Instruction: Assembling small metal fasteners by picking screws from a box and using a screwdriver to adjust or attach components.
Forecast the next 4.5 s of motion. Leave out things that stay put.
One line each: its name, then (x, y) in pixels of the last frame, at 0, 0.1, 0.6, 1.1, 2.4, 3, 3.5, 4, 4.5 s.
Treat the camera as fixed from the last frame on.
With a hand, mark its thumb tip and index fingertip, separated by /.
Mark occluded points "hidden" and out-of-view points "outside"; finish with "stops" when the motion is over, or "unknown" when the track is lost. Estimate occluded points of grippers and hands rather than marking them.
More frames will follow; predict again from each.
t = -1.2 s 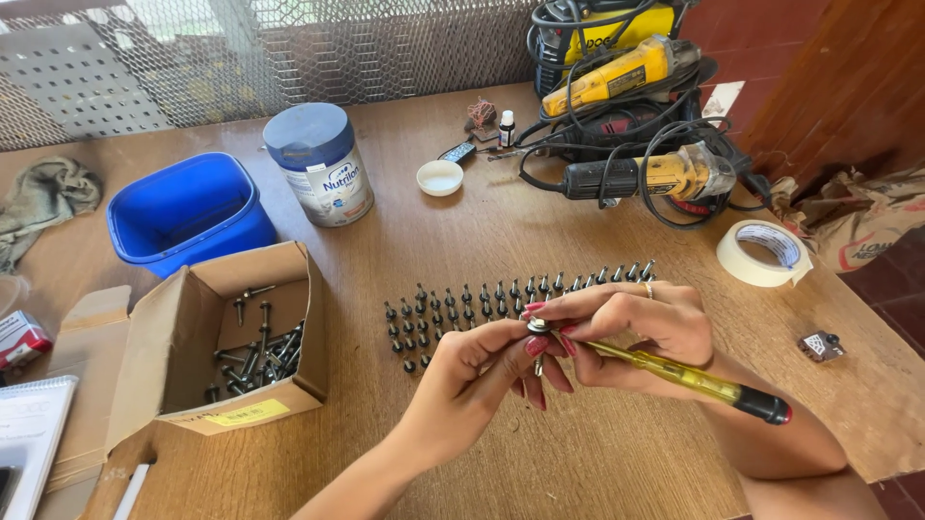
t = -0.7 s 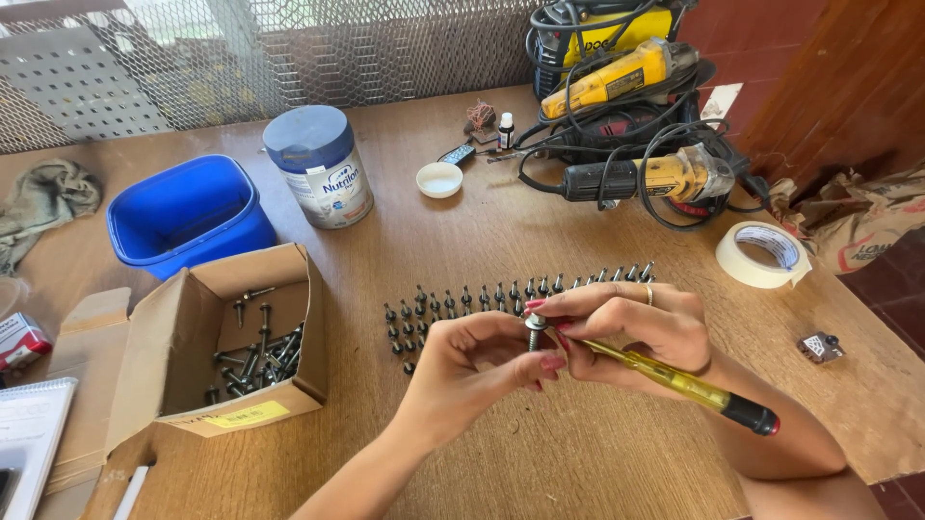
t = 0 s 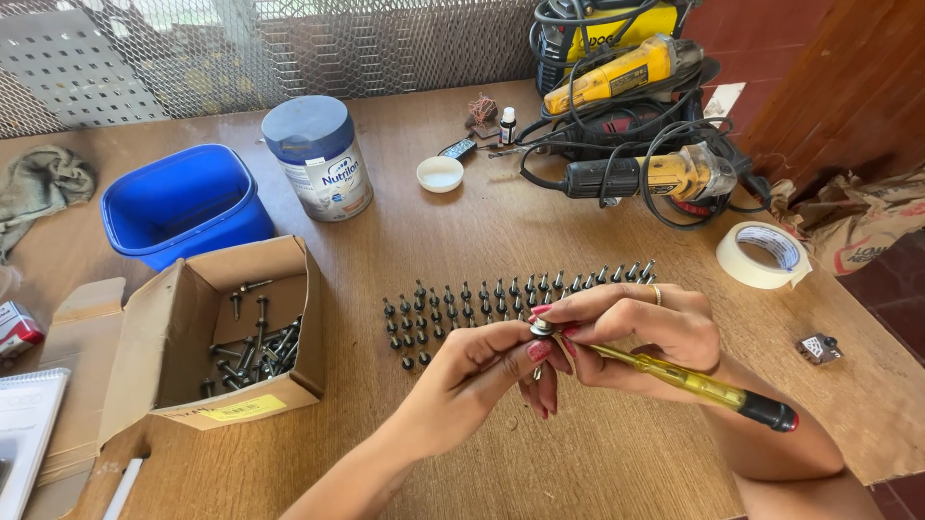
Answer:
yellow screwdriver with black cap: (694, 381) (693, 382) (681, 381) (662, 403) (695, 319) (616, 282) (571, 295) (560, 312) (567, 318)
metal screw with washer: (539, 339) (538, 341) (539, 342) (537, 326) (533, 325) (497, 289) (497, 280) (498, 286) (496, 289)
left hand: (543, 351)/(558, 374) (540, 349)/(558, 377) (534, 327)/(548, 367) (541, 346)/(536, 339) (529, 328)/(542, 328) (509, 292)/(506, 265) (485, 289)/(490, 272) (492, 297)/(494, 284) (496, 296)/(487, 287)
right hand: (565, 356)/(586, 345) (564, 360)/(584, 348) (557, 352)/(580, 340) (553, 347)/(574, 346) (628, 262)/(596, 238) (541, 262)/(533, 237) (510, 292)/(501, 266) (509, 295)/(501, 283) (515, 293)/(500, 277)

